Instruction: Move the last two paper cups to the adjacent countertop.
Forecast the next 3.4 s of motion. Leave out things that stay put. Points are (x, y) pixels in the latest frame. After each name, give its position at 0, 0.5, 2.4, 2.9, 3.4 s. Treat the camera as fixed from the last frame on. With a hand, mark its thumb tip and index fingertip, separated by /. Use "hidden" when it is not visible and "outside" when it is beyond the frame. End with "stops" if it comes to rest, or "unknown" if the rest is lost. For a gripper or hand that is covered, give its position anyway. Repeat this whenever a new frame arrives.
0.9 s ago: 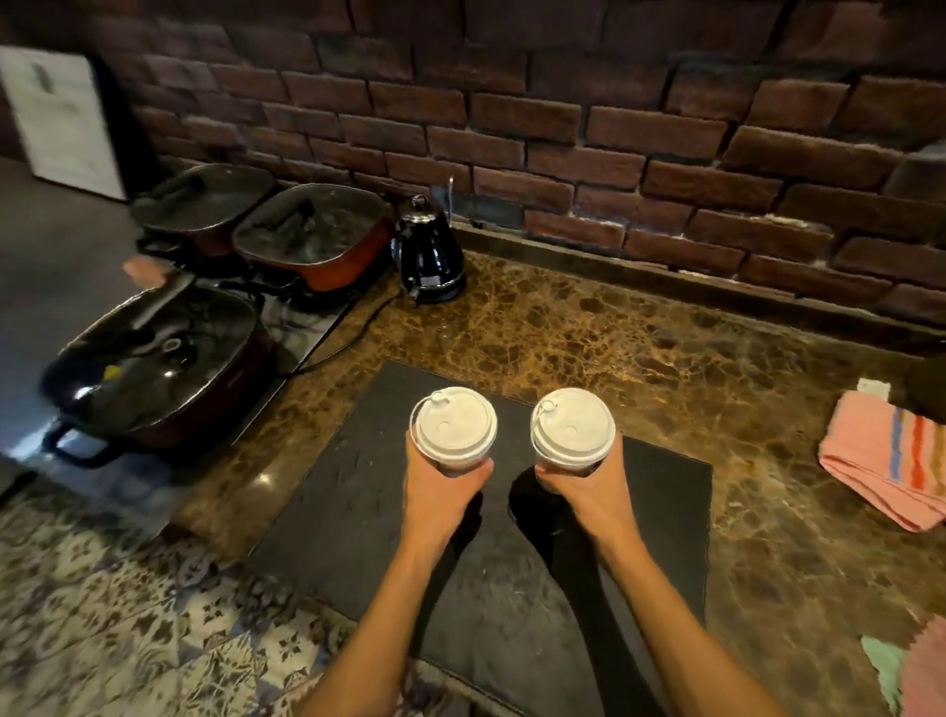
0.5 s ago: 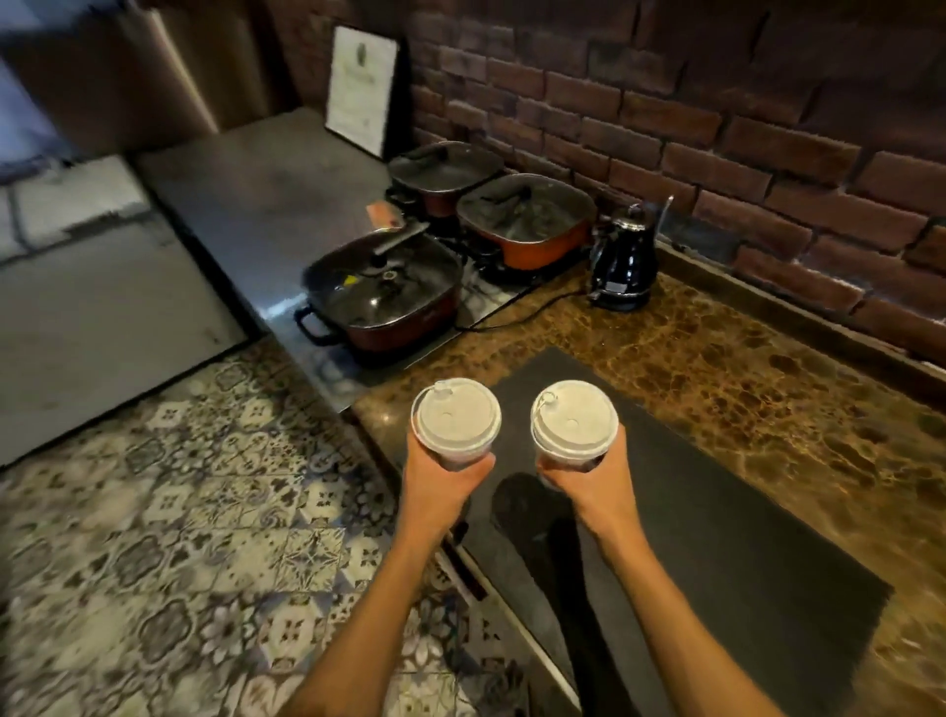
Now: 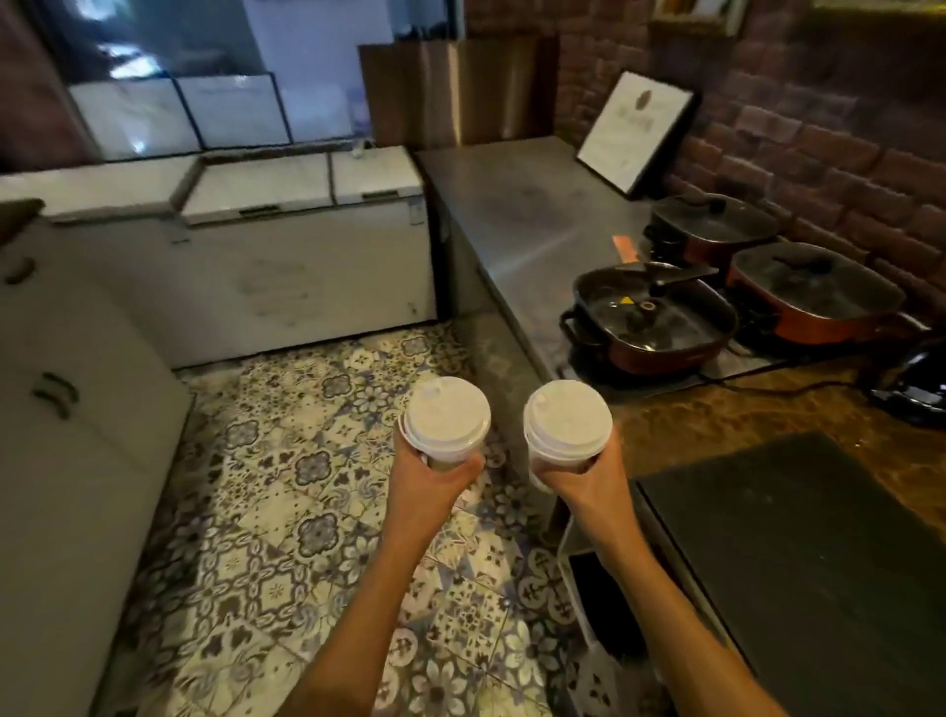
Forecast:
paper cup with white lid: (445, 423) (39, 461) outside outside hidden
paper cup with white lid: (565, 429) (191, 406) hidden hidden hidden
left hand: (481, 462)/(431, 401) (96, 475)/(26, 445) outside outside unknown
right hand: (525, 469)/(580, 407) (159, 453)/(198, 382) unknown

